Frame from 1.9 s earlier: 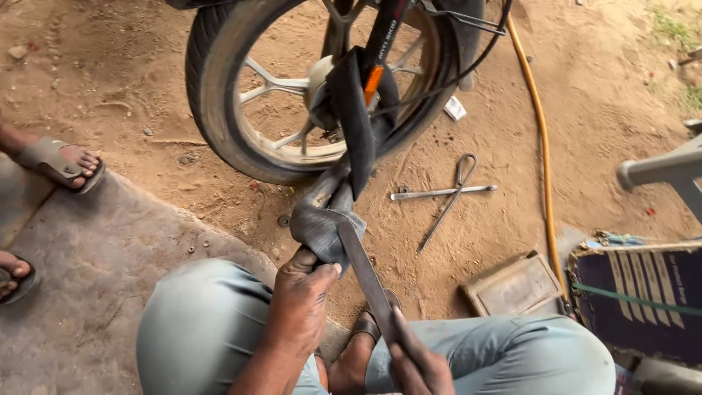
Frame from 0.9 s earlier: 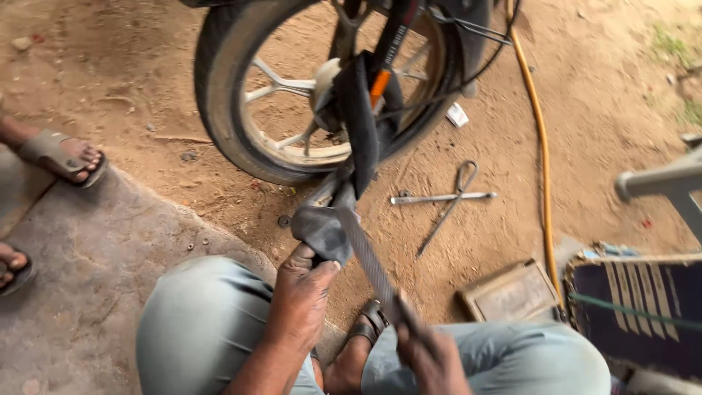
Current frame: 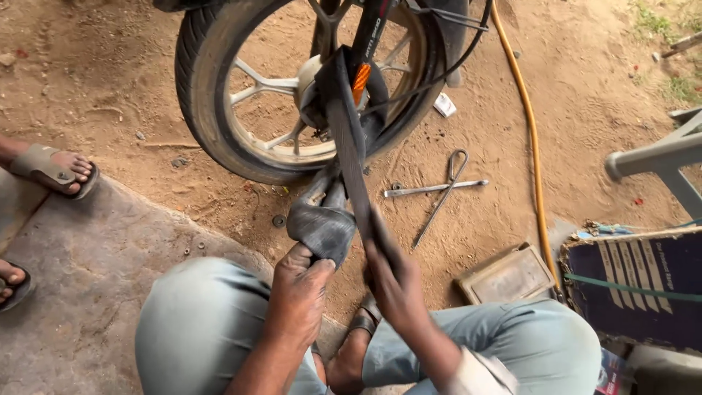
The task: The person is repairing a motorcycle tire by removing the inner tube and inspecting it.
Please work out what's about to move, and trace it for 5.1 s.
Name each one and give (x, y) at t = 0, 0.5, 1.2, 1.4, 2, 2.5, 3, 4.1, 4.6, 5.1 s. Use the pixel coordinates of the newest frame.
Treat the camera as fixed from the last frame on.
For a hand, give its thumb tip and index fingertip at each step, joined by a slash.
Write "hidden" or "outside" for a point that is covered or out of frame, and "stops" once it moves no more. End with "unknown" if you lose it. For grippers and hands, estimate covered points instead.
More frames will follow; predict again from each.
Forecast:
flat metal rasp file: (353, 179) (349, 166) (357, 268) (326, 214) (339, 174) (396, 218) (396, 236) (410, 201) (407, 194) (403, 184)
black rubber inner tube: (335, 184) (334, 184) (347, 173) (344, 167) (355, 162) (371, 174) (367, 196) (371, 163) (362, 166) (361, 165)
left hand: (334, 260)/(340, 240) (339, 263)/(347, 251) (333, 259)/(340, 240) (334, 262)/(342, 246) (346, 265)/(353, 248) (369, 259)/(370, 248) (378, 285)/(378, 263) (397, 253)/(401, 238) (390, 251)/(394, 238) (392, 254)/(396, 243)
right hand: (370, 252)/(375, 218) (367, 249)/(371, 213) (390, 330)/(388, 294) (354, 284)/(355, 245) (363, 261)/(366, 225) (409, 293)/(415, 257) (411, 313)/(421, 271) (422, 267)/(427, 236) (414, 263)/(420, 232) (411, 255)/(420, 224)

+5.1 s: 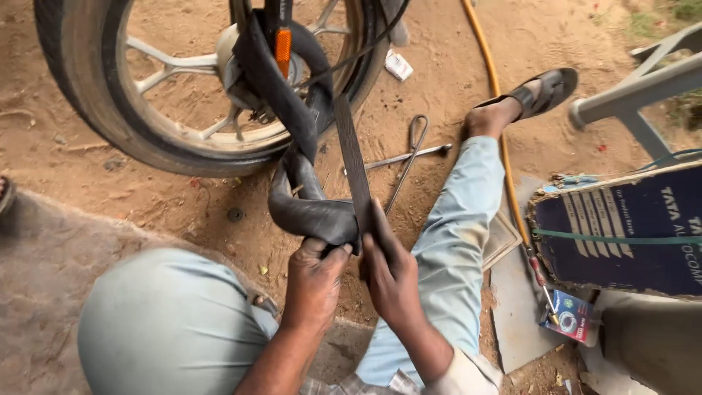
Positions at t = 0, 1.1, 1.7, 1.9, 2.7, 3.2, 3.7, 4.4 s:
flat metal rasp file: (354, 168) (343, 191) (354, 244) (342, 242) (347, 202) (354, 172) (350, 160) (358, 254)
left hand: (350, 248)/(353, 236) (335, 246)/(335, 229) (331, 248)/(330, 230) (332, 247)/(330, 230) (332, 248)/(333, 234) (335, 249)/(336, 233) (332, 252)/(332, 229) (330, 249)/(330, 227)
right hand: (370, 248)/(379, 210) (365, 262)/(370, 226) (377, 302)/(379, 265) (368, 305)/(371, 267) (369, 275)/(373, 238) (368, 256)/(374, 219) (359, 243)/(366, 209) (383, 309)/(384, 274)

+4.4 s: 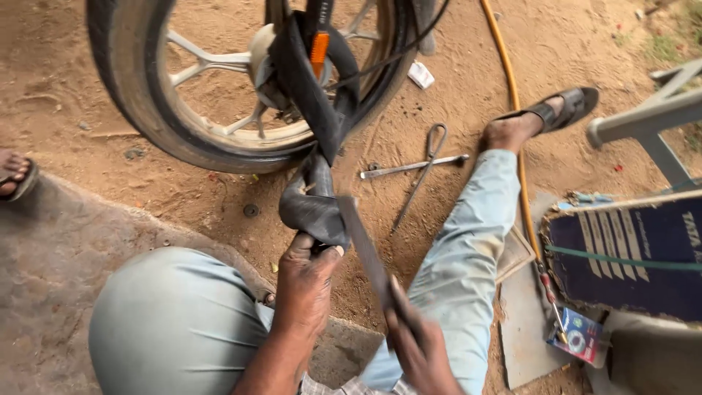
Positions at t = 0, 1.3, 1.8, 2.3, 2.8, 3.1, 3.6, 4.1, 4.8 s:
flat metal rasp file: (366, 255) (338, 188) (352, 202) (346, 209) (343, 232) (343, 195) (368, 268) (366, 250) (353, 245)
black rubber inner tube: (326, 151) (313, 159) (321, 153) (319, 152) (322, 152) (329, 140) (325, 153) stops
right hand: (390, 311)/(392, 276) (359, 262)/(364, 227) (368, 276)/(373, 240) (367, 287)/(372, 250) (370, 307)/(373, 269) (368, 263)/(372, 227) (394, 324)/(394, 289) (390, 309)/(392, 274) (377, 312)/(379, 275)

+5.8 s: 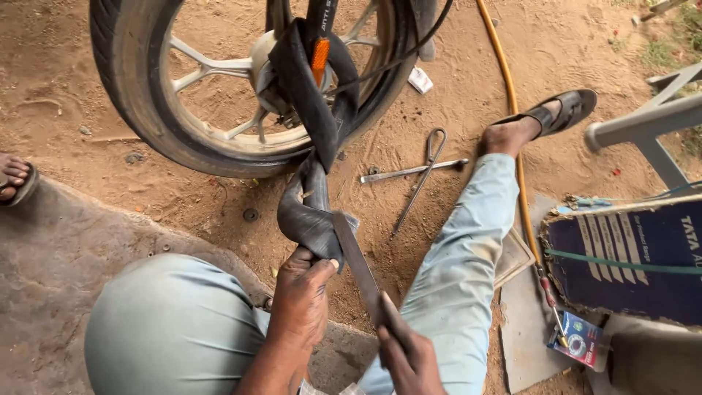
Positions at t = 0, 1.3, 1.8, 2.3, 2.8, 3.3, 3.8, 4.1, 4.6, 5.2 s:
flat metal rasp file: (360, 271) (341, 178) (341, 186) (335, 193) (342, 202) (336, 213) (343, 239) (345, 208) (352, 196) (358, 244)
right hand: (380, 323)/(381, 288) (357, 259)/(361, 226) (358, 257)/(362, 224) (356, 264)/(361, 229) (362, 276)/(366, 240) (360, 290)/(362, 254) (366, 301)/(368, 265) (370, 284)/(372, 248) (370, 268)/(375, 233) (382, 307)/(386, 272)

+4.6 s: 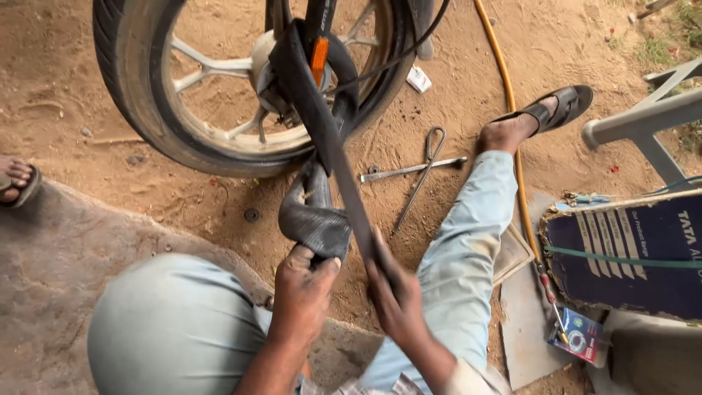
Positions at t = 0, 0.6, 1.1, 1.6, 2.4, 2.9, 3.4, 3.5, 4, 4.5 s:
flat metal rasp file: (351, 197) (357, 245) (364, 228) (349, 210) (347, 220) (344, 235) (347, 253) (330, 200) (335, 214) (342, 192)
left hand: (337, 261)/(342, 249) (339, 262)/(342, 248) (337, 260)/(340, 244) (337, 258)/(338, 241) (339, 258)/(341, 248) (333, 256)/(336, 243) (330, 256)/(332, 243) (332, 257)/(335, 242) (331, 260)/(325, 234) (339, 259)/(342, 241)
right hand: (370, 269)/(374, 234) (382, 307)/(385, 272) (382, 290)/(386, 254) (372, 284)/(376, 248) (366, 291)/(371, 256) (367, 305)/(370, 270) (368, 311)/(370, 278) (353, 273)/(357, 237) (362, 279)/(363, 245) (362, 266)/(367, 232)

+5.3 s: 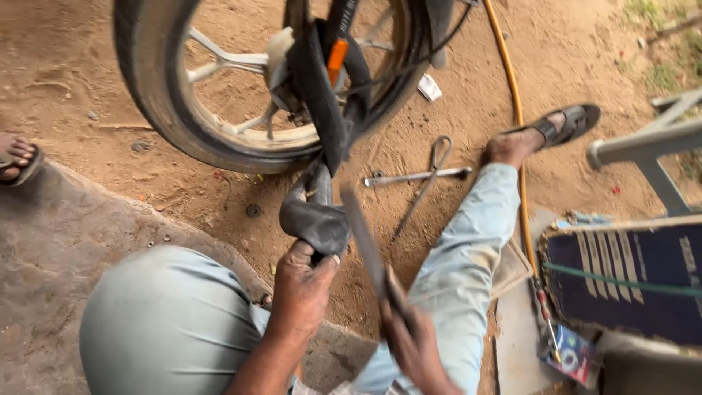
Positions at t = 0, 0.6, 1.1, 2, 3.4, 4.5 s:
flat metal rasp file: (365, 246) (359, 273) (365, 272) (347, 176) (344, 215) (359, 179)
left hand: (338, 258)/(342, 241) (336, 258)/(340, 240) (339, 259)/(343, 245) (334, 259)/(340, 240) (337, 263)/(339, 242) (345, 265)/(349, 260)
right hand: (382, 301)/(386, 264) (379, 324)/(381, 291) (384, 325)/(387, 292) (362, 256)/(367, 221) (365, 282)/(369, 250) (371, 259)/(377, 225)

